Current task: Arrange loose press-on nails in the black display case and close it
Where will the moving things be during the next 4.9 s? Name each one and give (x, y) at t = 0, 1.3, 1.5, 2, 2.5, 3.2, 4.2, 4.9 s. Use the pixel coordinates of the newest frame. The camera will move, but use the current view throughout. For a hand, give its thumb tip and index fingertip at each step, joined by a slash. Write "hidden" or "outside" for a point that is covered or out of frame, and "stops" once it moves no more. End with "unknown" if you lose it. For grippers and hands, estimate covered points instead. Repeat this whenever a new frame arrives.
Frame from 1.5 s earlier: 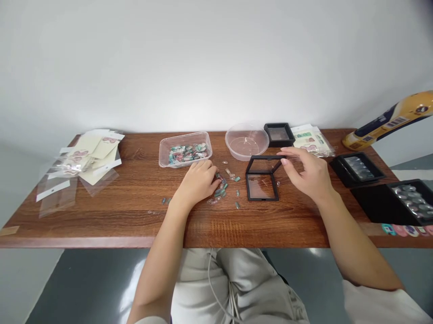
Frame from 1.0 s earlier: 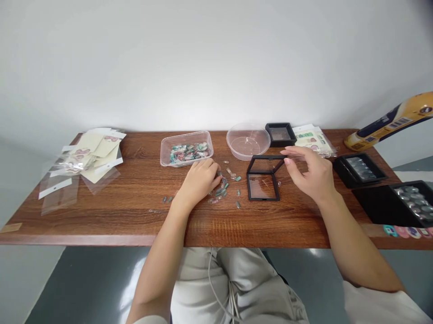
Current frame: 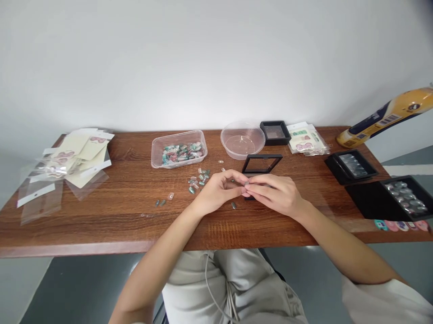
left hand: (249, 191)/(248, 183) (245, 183)/(244, 173) (244, 184)/(244, 172) (229, 167)/(230, 168) (211, 164)/(210, 164) (219, 182)/(221, 182) (220, 188)/(221, 189) (243, 193)/(244, 194)
right hand: (253, 190)/(246, 190) (254, 186)/(247, 186) (254, 185)/(248, 185) (253, 180)/(249, 181) (253, 180)/(249, 179) (252, 181)/(248, 178) (252, 182)/(248, 179) (248, 195)/(245, 191)

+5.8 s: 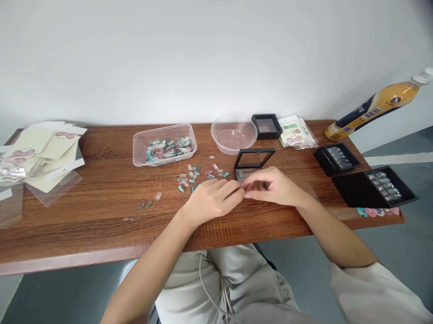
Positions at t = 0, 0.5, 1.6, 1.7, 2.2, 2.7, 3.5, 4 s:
teal press-on nail: (242, 187) (247, 174) stops
grey-teal press-on nail: (226, 190) (226, 190) (231, 185) (234, 184) (243, 187) (244, 186) (247, 191) (247, 192)
left hand: (238, 192)/(240, 192) (222, 183)/(221, 177) (231, 188)/(229, 184) (234, 188)/(232, 183) (239, 193)/(241, 186) (247, 192)/(247, 194) (250, 197)/(248, 196) (251, 196)/(247, 195)
right hand: (244, 197)/(240, 191) (251, 178)/(248, 176) (249, 177)/(246, 174) (248, 179)/(245, 176) (241, 191)/(239, 189) (246, 185)/(241, 183) (247, 194)/(243, 186) (247, 193)/(243, 191)

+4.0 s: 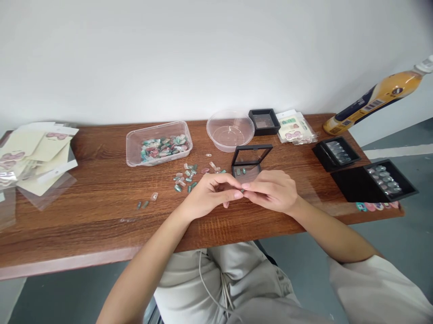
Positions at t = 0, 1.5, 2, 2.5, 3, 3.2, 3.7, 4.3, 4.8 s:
grey-teal press-on nail: (243, 191) (249, 170) stops
small teal press-on nail: hidden (223, 197) (220, 196) (222, 195) (222, 195) (222, 195) (222, 196) (227, 197) (239, 184)
left hand: (247, 195)/(243, 194) (221, 198)/(220, 197) (217, 197)/(217, 198) (219, 194)/(220, 197) (213, 184)/(218, 183) (213, 183)/(217, 181) (209, 184)/(214, 182) (209, 189)/(211, 188) (207, 194)/(211, 194)
right hand: (244, 192)/(239, 189) (253, 172)/(252, 170) (254, 172)/(253, 169) (250, 174)/(249, 173) (234, 195)/(231, 198) (228, 197)/(227, 196) (226, 196)/(222, 194) (229, 199)/(229, 195) (242, 186)/(240, 183)

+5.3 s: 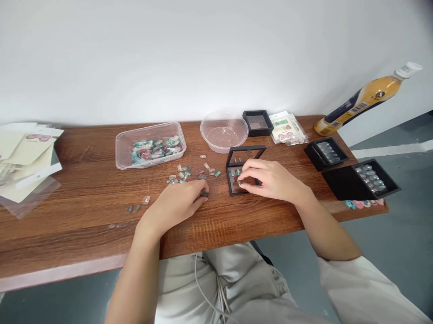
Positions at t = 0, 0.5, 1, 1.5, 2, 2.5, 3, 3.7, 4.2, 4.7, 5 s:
small teal press-on nail: (239, 182) (250, 172) (250, 171) (249, 170) hidden hidden hidden (248, 169) stops
small teal press-on nail: (204, 193) (207, 191) (208, 192) (208, 192) (220, 183) (225, 186) (227, 184) (252, 170) stops
left hand: (204, 197)/(204, 196) (206, 195)/(206, 193) (207, 196)/(207, 193) (206, 196)/(207, 193) (221, 189)/(218, 181) (227, 189)/(225, 178) (229, 195)/(228, 176) (229, 192)/(228, 183) (229, 193)/(229, 186) stops
right hand: (243, 184)/(241, 182) (252, 175)/(253, 175) (252, 173)/(253, 174) (252, 171)/(253, 171) (235, 189)/(228, 183) (230, 191)/(224, 187) (233, 185)/(229, 184) (256, 173)/(255, 172) stops

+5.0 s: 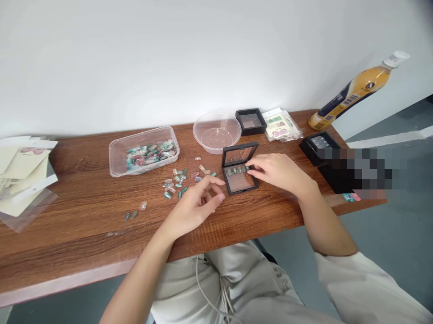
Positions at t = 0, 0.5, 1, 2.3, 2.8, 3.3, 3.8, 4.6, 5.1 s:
left hand: (224, 195)/(224, 187) (224, 196)/(225, 187) (225, 195)/(225, 187) (223, 197)/(224, 189) (223, 196)/(225, 188) (200, 180)/(201, 176) (201, 179)/(201, 170) (213, 181)/(218, 172) (215, 181)/(217, 182)
right hand: (251, 171)/(249, 169) (250, 170)/(251, 171) (248, 171)/(247, 170) (248, 172)/(248, 169) (247, 172)/(246, 170) (249, 169)/(247, 167) (242, 176)/(243, 179) (242, 174)/(242, 176) (242, 174)/(241, 176)

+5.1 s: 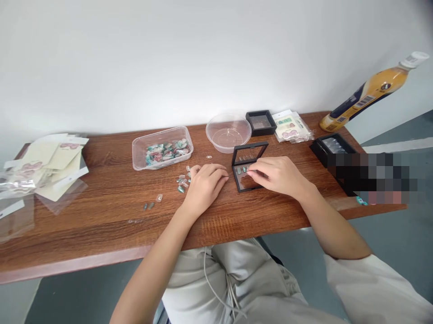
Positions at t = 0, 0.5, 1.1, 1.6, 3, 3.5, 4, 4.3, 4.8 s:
green glitter press-on nail: (229, 176) (232, 177) (234, 179) (240, 178) stops
left hand: (226, 177)/(227, 178) (233, 179)/(232, 172) (235, 182)/(240, 176) (230, 178)/(234, 174) (220, 184)/(214, 168) (209, 175)/(207, 168) (208, 189)/(211, 185) (210, 189)/(210, 191) (213, 185)/(214, 186)
right hand: (251, 172)/(250, 174) (233, 184)/(231, 178) (238, 180)/(236, 178) (243, 180)/(242, 178) (245, 184)/(244, 182) (245, 183)/(243, 181) stops

